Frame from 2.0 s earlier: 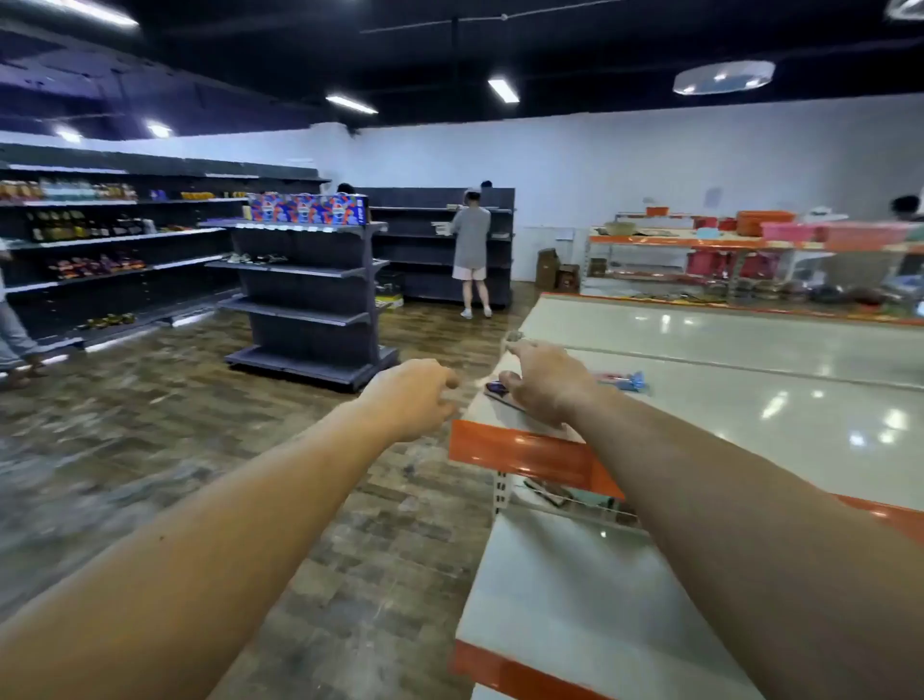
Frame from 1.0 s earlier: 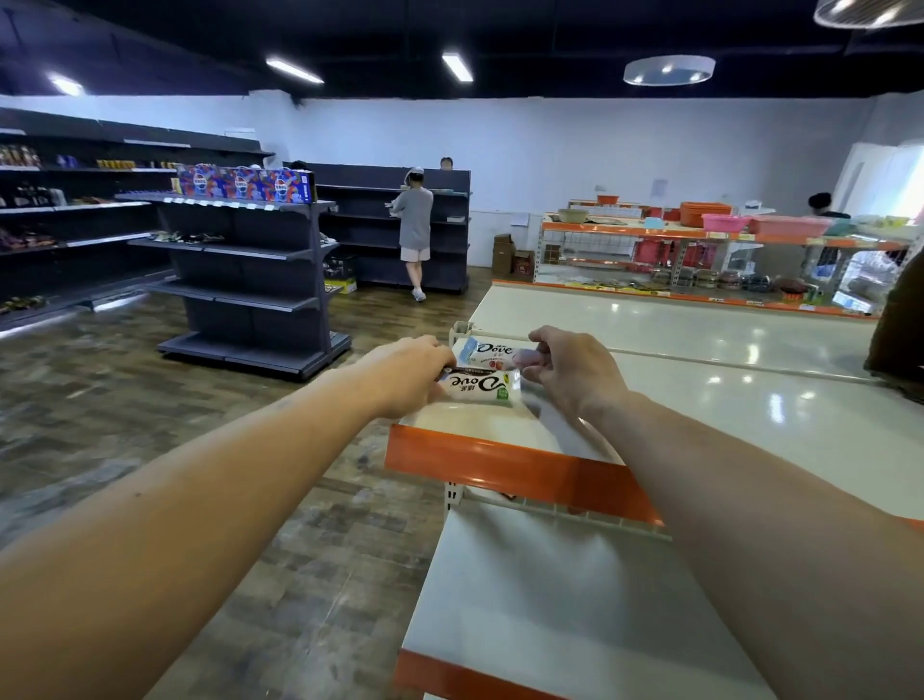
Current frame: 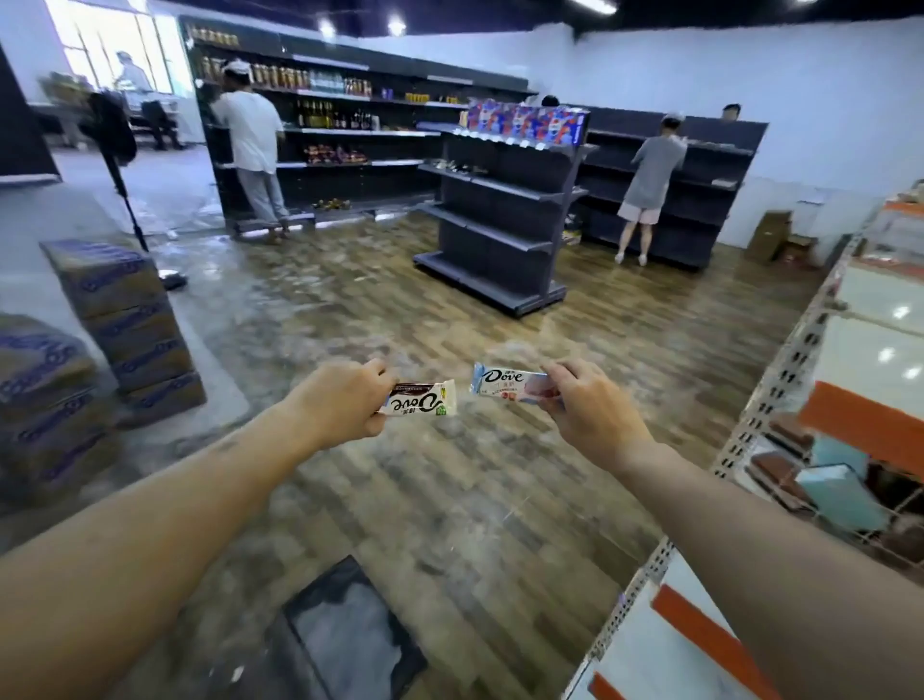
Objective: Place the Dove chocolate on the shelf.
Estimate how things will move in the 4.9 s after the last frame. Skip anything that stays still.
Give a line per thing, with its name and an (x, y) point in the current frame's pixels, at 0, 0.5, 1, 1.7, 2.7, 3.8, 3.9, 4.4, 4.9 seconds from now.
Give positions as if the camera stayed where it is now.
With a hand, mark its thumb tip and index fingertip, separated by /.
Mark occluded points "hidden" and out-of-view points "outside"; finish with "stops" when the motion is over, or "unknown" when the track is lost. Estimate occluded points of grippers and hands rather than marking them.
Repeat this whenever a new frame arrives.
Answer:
white Dove bar with blue and brown swirl: (404, 400) (360, 466) (382, 414) (401, 320) (416, 268) (421, 223) (423, 221) (434, 207) (434, 194)
pink and light blue Dove bar: (518, 384) (439, 454) (449, 390) (440, 309) (448, 259) (446, 210) (449, 208) (458, 197) (453, 182)
left hand: (370, 421)/(371, 394) (340, 483)/(341, 459) (385, 424)/(402, 397) (393, 327)/(409, 304) (413, 272)/(411, 263) (419, 223)/(419, 217) (421, 221)/(422, 215) (430, 208)/(431, 204) (431, 192)/(432, 188)
right hand: (541, 399)/(545, 367) (467, 477)/(473, 451) (466, 406)/(472, 394) (455, 323)/(456, 317) (457, 273)/(460, 266) (453, 217)/(455, 216) (457, 215)/(458, 213) (466, 206)/(464, 202) (458, 188)/(461, 189)

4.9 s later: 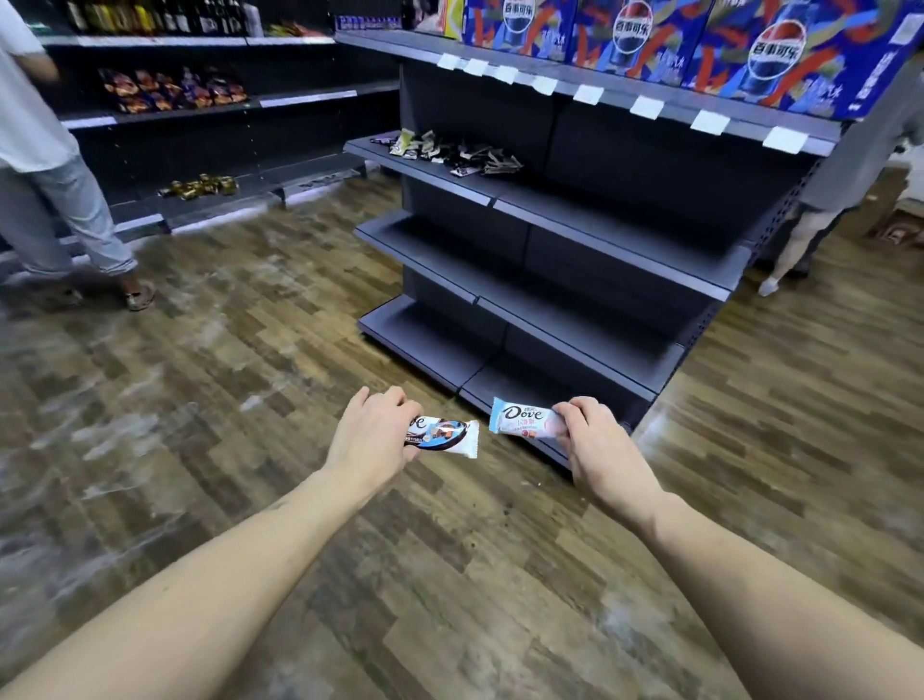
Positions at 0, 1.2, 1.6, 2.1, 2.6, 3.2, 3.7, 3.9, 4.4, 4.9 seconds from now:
white Dove bar with blue and brown swirl: (429, 433) (503, 260) (526, 176) (569, 69) (580, 65) (589, 68) (599, 69) (601, 68) (602, 69) (599, 60)
pink and light blue Dove bar: (536, 421) (568, 282) (599, 194) (646, 86) (647, 79) (646, 89) (652, 89) (653, 89) (653, 88) (647, 76)
left hand: (419, 447)/(419, 414) (498, 257)/(503, 240) (512, 174)/(519, 155) (554, 72)/(559, 48) (572, 62)/(577, 42) (577, 60)/(584, 45) (590, 60)/(594, 46) (588, 56)/(595, 47) (584, 56)/(595, 46) (583, 48)/(588, 46)
right hand: (555, 432)/(560, 420) (579, 264)/(581, 263) (598, 174)/(604, 167) (637, 73)/(645, 57) (642, 65)/(649, 51) (636, 69)/(644, 59) (646, 65)/(649, 62) (647, 64)/(650, 60) (646, 67)/(651, 56) (630, 57)/(637, 59)

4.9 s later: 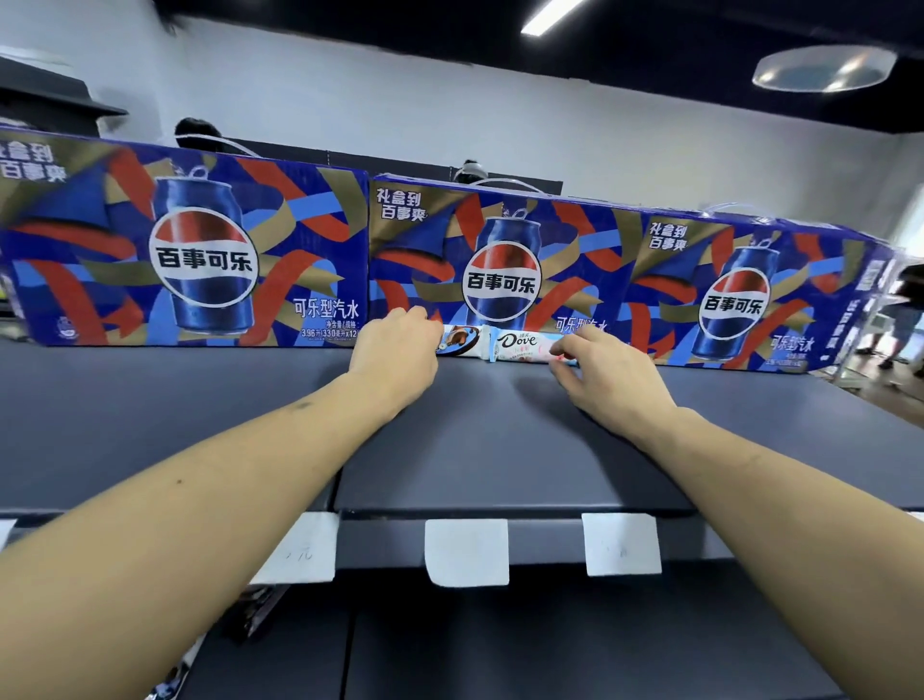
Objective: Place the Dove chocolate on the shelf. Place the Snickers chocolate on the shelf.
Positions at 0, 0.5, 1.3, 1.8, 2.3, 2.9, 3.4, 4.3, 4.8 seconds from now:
white Dove bar with blue and brown swirl: (175, 664) (175, 664) (175, 664) (175, 664) (175, 664) (191, 692) outside outside outside
brown Snickers bar: hidden hidden hidden hidden hidden (288, 638) (324, 668) (326, 663) (335, 699)
left hand: (427, 339)/(429, 328) (384, 433)/(370, 426) outside outside outside/(179, 649) outside/(209, 681) outside/(219, 675) outside/(192, 678) outside
right hand: (555, 357)/(555, 350) (591, 455)/(589, 431) outside/(319, 698) outside/(206, 696) (226, 655)/(252, 593) (274, 680)/(299, 662) (365, 681)/(345, 674) (338, 686)/(353, 650) outside/(363, 669)

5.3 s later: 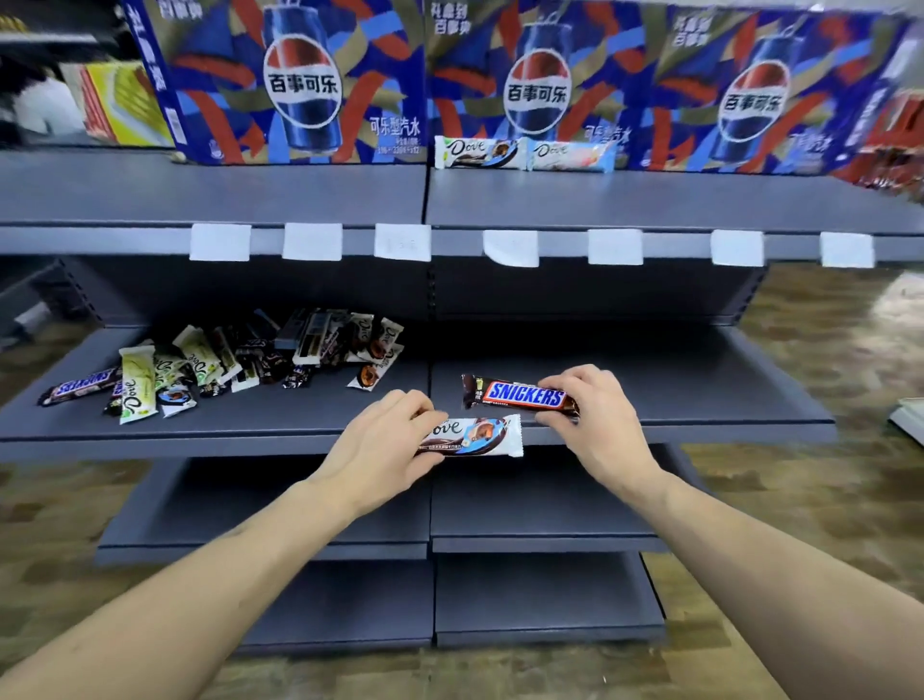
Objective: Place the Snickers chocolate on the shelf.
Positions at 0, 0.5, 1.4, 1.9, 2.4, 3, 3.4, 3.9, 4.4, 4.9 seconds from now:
white Dove bar with blue and brown swirl: (465, 436) (576, 395) (548, 202) (497, 173) (484, 165) (475, 158) stops
brown Snickers bar: (524, 395) (673, 345) (690, 182) (625, 154) (616, 152) (680, 158) (729, 166) (736, 168) (722, 162) (725, 158)
left hand: (442, 457)/(445, 417) (555, 423)/(563, 377) (530, 212)/(532, 175) (483, 174)/(482, 144) (467, 164)/(464, 138) (511, 147)/(507, 138) (648, 150)/(633, 151) (688, 159)/(673, 150) (677, 161)/(665, 157) (676, 165)/(663, 163)
right hand: (539, 412)/(543, 380) (696, 371)/(700, 333) (707, 200)/(710, 167) (639, 169)/(640, 144) (628, 164)/(630, 143) (694, 171)/(693, 148) (744, 175)/(741, 154) (751, 173)/(748, 155) (738, 168)/(735, 153) (743, 159)/(742, 147)

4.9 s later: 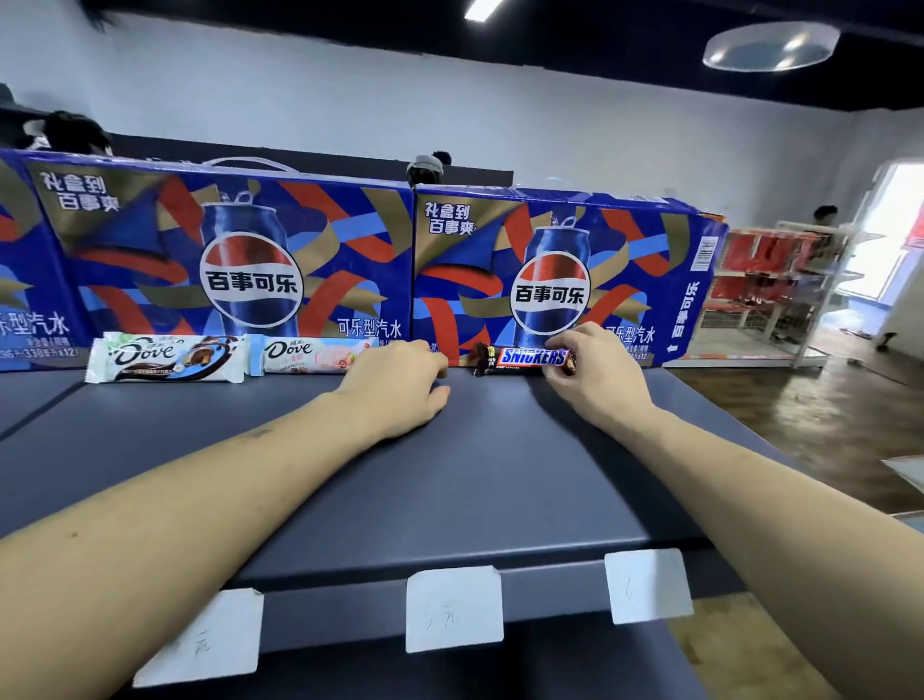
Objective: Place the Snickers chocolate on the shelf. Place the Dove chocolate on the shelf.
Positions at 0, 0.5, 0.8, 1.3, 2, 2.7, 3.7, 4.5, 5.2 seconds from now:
white Dove bar with orange and brown swirl: (48, 617) (48, 617) (48, 617) (48, 617) (48, 617) (59, 684) outside outside outside
left hand: (449, 380)/(442, 370) (421, 449)/(397, 411) (326, 629)/(289, 565) outside outside outside outside outside outside
right hand: (548, 364)/(549, 345) (471, 425)/(484, 377) (398, 613)/(428, 496) outside outside outside outside outside outside

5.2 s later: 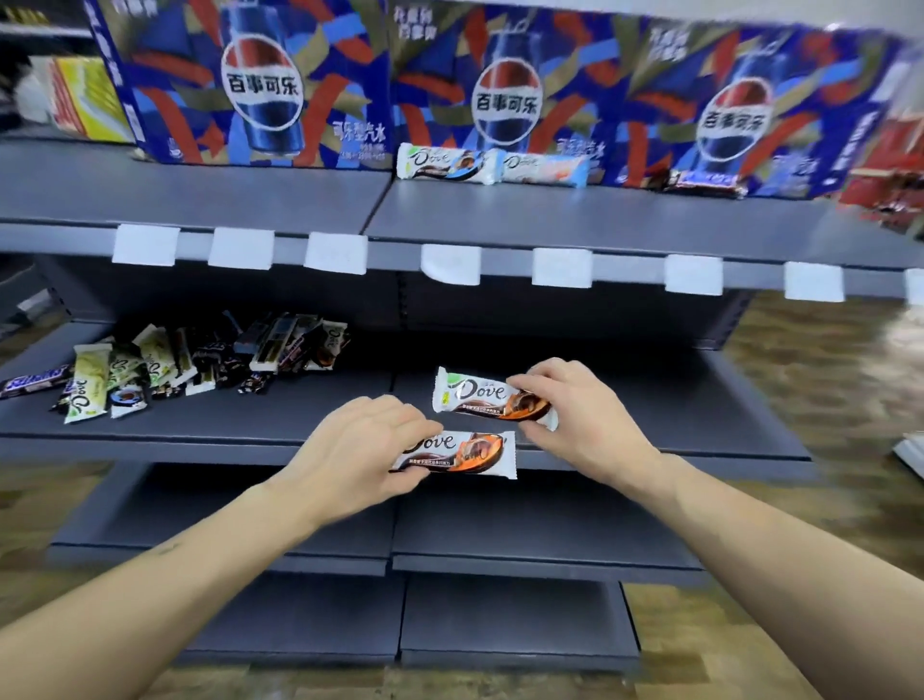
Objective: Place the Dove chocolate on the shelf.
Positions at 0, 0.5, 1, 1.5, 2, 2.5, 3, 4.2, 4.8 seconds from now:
white Dove bar with orange and brown swirl: (452, 453) (603, 363) (633, 248) (619, 183) (621, 179) (621, 184) (623, 182) (642, 171) (667, 150)
white Dove bar with orange and brown swirl: (495, 398) (709, 303) (710, 210) (669, 183) (645, 174) (629, 171) (632, 169) (660, 153) (674, 136)
left hand: (422, 476)/(437, 430) (570, 390)/(585, 327) (606, 271)/(617, 217) (596, 195)/(606, 154) (595, 193)/(605, 162) (602, 191)/(607, 166) (607, 188)/(613, 158) (621, 182)/(621, 156) (627, 202)/(608, 156)
right hand: (525, 420)/(509, 379) (753, 342)/(746, 282) (747, 241)/(743, 182) (696, 200)/(687, 160) (665, 187)/(655, 156) (646, 183)/(638, 153) (642, 183)/(635, 150) (683, 168)/(672, 155) (646, 204)/(650, 162)

